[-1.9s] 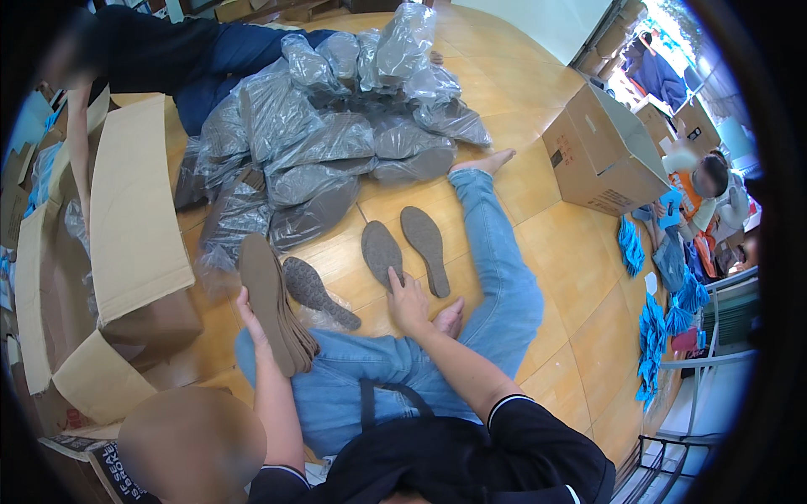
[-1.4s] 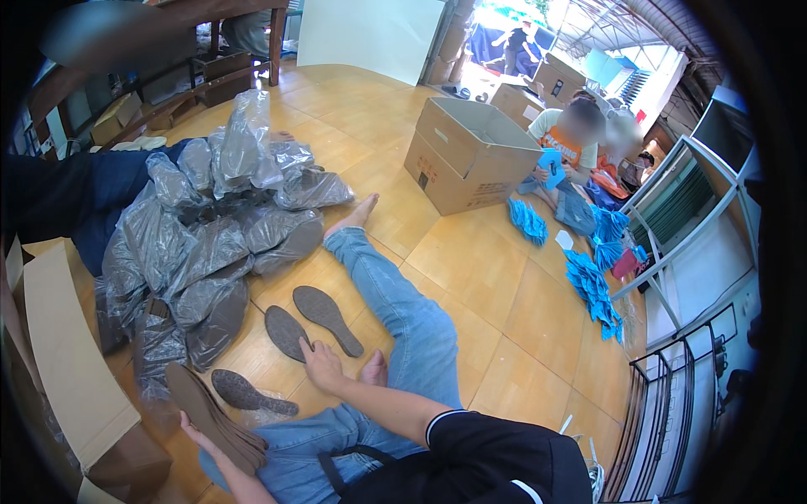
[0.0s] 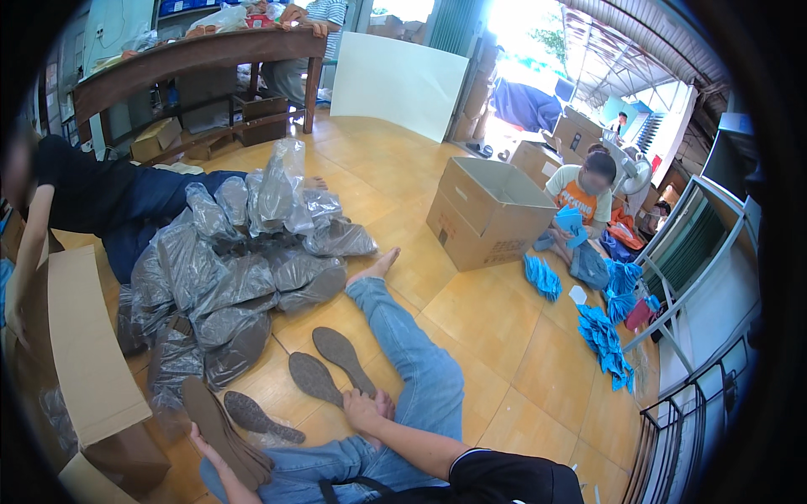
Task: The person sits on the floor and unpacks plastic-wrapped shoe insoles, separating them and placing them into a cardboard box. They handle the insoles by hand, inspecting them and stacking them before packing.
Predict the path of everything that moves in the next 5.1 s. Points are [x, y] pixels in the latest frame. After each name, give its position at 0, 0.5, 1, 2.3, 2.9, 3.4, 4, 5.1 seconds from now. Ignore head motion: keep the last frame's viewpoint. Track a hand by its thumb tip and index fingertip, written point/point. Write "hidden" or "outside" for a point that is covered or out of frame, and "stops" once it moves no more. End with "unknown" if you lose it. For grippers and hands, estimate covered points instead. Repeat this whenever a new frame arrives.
stack of brown insoles: [224, 432] [227, 432] [308, 390] [302, 401] [302, 401] [292, 411] [265, 401] [256, 402]
left hand: [193, 424]/[203, 411] [193, 422]/[203, 408] [292, 408]/[272, 386] [340, 435]/[267, 386] [301, 429]/[292, 405] [287, 425]/[288, 402] [263, 407]/[265, 394] [251, 408]/[257, 397]
right hand: [349, 405]/[343, 387] [341, 416]/[336, 393] [314, 402]/[303, 387] [320, 418]/[313, 382] [353, 374]/[349, 349] [305, 412]/[298, 386] [297, 394]/[299, 378] [320, 370]/[321, 383]

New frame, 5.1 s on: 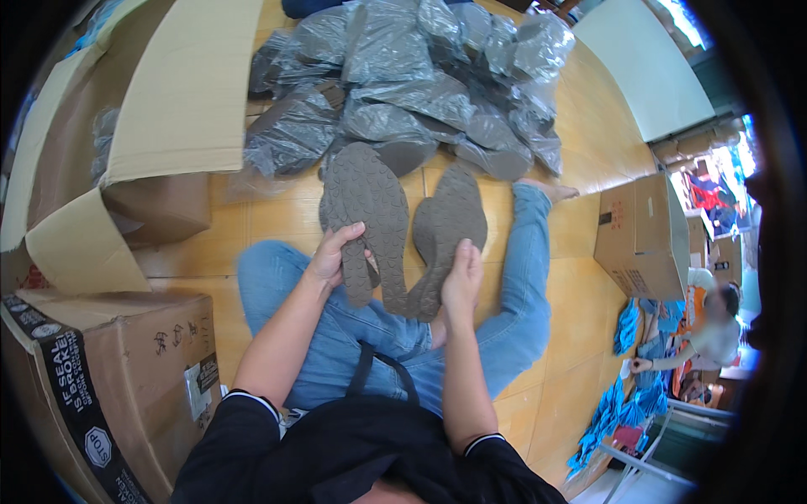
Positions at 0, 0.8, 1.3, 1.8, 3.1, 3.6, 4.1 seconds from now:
stack of brown insoles: [369, 223] [386, 226] [378, 224] [378, 222] [358, 218] [354, 221] [352, 221]
left hand: [362, 226]/[373, 218] [384, 238]/[389, 221] [379, 236]/[386, 222] [384, 236]/[389, 226] [355, 216]/[373, 229] stops
right hand: [461, 242]/[447, 253] [427, 241]/[434, 232] [498, 251]/[519, 234] [453, 246]/[433, 232] [565, 248]/[588, 241] [574, 241]/[570, 229] [508, 253]/[517, 250]

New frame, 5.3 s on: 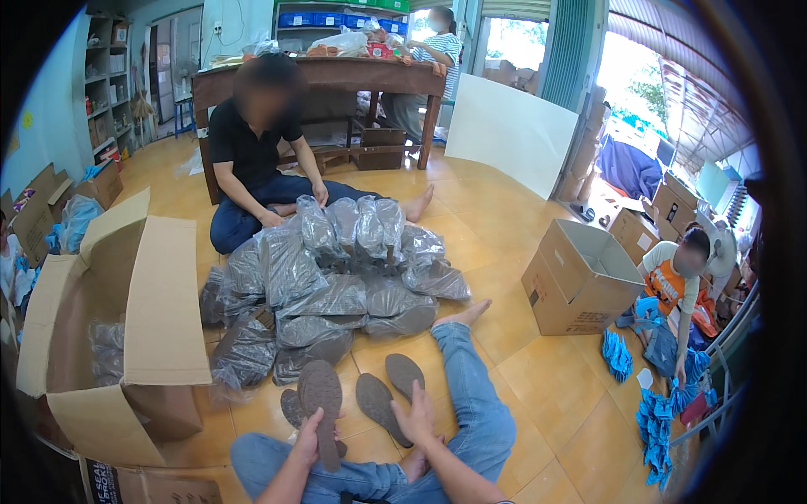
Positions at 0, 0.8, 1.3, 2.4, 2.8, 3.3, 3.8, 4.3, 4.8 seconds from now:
stack of brown insoles: [322, 406] [362, 377] [358, 382] [334, 403] [338, 408] [343, 412] [325, 413] [334, 407] [361, 422]
left hand: [323, 408]/[335, 410] [380, 394]/[372, 377] [370, 382]/[368, 374] [348, 418]/[343, 403] [349, 428]/[339, 410] [341, 423]/[337, 413] [322, 415]/[333, 407] [322, 407]/[345, 398] [392, 447]/[367, 416]
right hand: [391, 406]/[412, 380] [406, 393]/[393, 372] [409, 379]/[401, 366] [404, 391]/[405, 378] [395, 399]/[397, 381] [383, 404]/[382, 388] [382, 400]/[373, 393] [398, 391]/[374, 389] [376, 414]/[381, 383]

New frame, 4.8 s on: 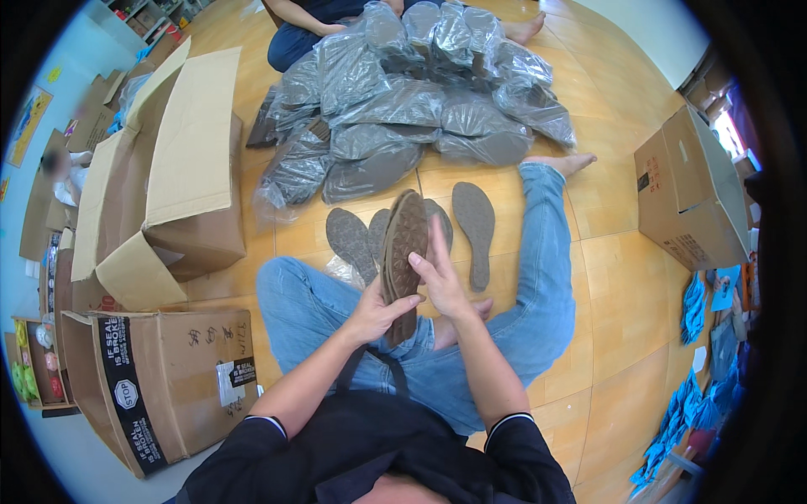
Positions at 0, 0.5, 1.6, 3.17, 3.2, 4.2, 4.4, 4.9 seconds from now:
stack of brown insoles: [403, 261] [409, 294] [405, 304] [432, 230] stops
dark textured insoles: [351, 242] [351, 242] [351, 242] [351, 240] [352, 238] [386, 239] [369, 237] [403, 247]
left hand: [421, 305]/[408, 256] [411, 352]/[406, 262] [418, 354]/[431, 345] [344, 229]/[346, 233] [346, 229]/[349, 233] [376, 261]/[380, 243] [374, 258]/[371, 240] [367, 258]/[375, 241]
right hand: [413, 256]/[434, 217] [390, 306]/[419, 242] [432, 296]/[428, 285] [372, 264]/[388, 245] [371, 265]/[388, 246] [399, 269]/[399, 251] [436, 256]/[435, 241] [427, 263]/[422, 242]

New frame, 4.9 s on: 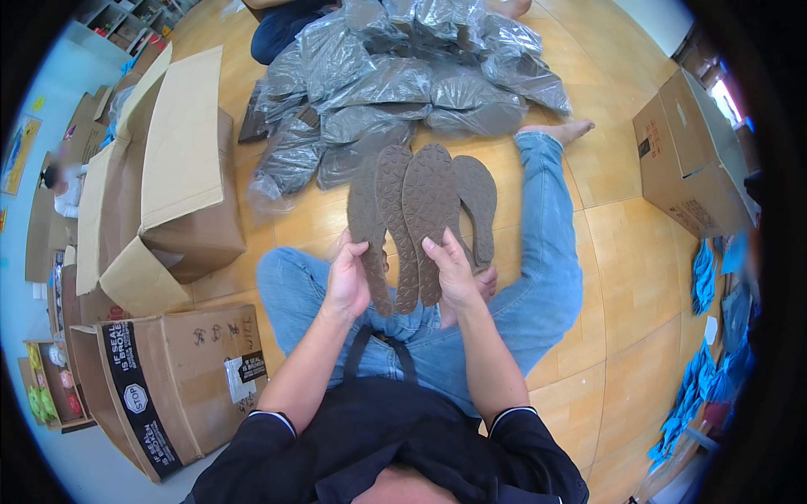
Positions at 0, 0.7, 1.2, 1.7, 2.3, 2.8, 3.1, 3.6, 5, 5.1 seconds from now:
dark textured insoles: [397, 224] [364, 225] [336, 221] [376, 233] [349, 260] [359, 281] [354, 253] [306, 248] [60, 363] [84, 421]
brown insole pile: [477, 202] [477, 202] [477, 202] [477, 202] [477, 202] [477, 202] [477, 202] [477, 202] [494, 190] [495, 192]
left hand: [364, 239]/[371, 222] [365, 234]/[363, 221] [324, 230]/[357, 223] [399, 263]/[389, 225] [387, 322]/[375, 230] [394, 342]/[387, 238] [372, 263]/[332, 220] [352, 242]/[332, 211] [77, 389]/[61, 364] [81, 396]/[62, 355]
right hand: [425, 240]/[418, 219] [426, 239]/[409, 232] [435, 239]/[474, 206] [393, 246]/[426, 199] [354, 280]/[388, 194] [360, 297]/[398, 210] [400, 274]/[420, 240] [415, 300]/[429, 269] [495, 201]/[505, 195] [491, 204]/[502, 198]

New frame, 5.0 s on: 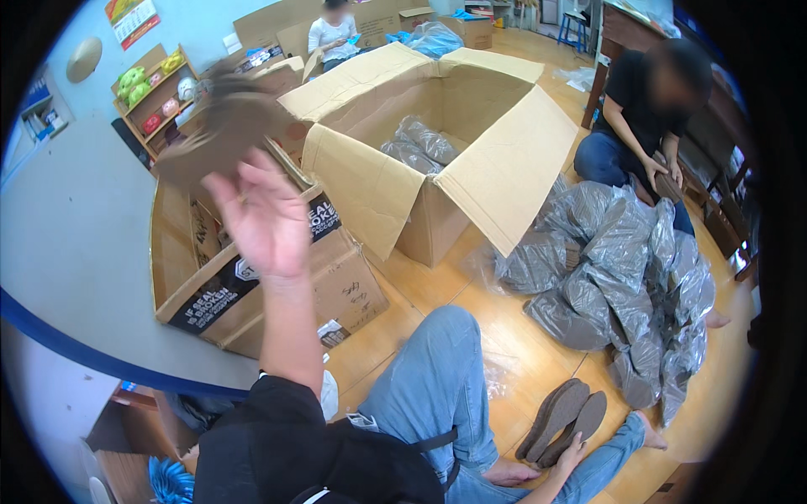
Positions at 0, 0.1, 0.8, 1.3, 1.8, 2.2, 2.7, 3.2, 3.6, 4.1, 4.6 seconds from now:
stack of brown insoles: [562, 416] [562, 416] [564, 415] [573, 396] [569, 394] [560, 417] [549, 411] [566, 425] [580, 463] hidden hidden
dark textured insoles: [224, 132] [172, 197] hidden hidden hidden hidden hidden hidden hidden hidden hidden
brown insole pile: [584, 422] [584, 425] [569, 417] [566, 409] hidden hidden hidden hidden hidden hidden hidden
brown insole pile: [545, 416] [545, 416] [553, 409] [562, 385] hidden hidden hidden hidden hidden hidden hidden
clear plastic bag: [497, 375] [497, 375] [497, 375] [497, 375] [497, 375] [497, 375] [497, 375] [497, 375] [497, 375] [486, 360] [544, 357]
left hand: [216, 184]/[236, 144] [209, 192]/[249, 140] [550, 414]/[539, 411] [551, 405]/[547, 384] [542, 411]/[553, 358] [521, 422]/[560, 385] [520, 424]/[554, 381] [536, 421]/[556, 394] [536, 446]/[565, 421] [484, 347]/[486, 341] [553, 317]/[558, 317]
right hand: [580, 431]/[584, 433] [578, 431]/[582, 433] [568, 427]/[575, 437] [562, 414]/[565, 423] [563, 404]/[560, 401] [573, 418]/[580, 418] [566, 412]/[575, 413] [586, 432]/[588, 427] [564, 455]/[594, 453] unknown

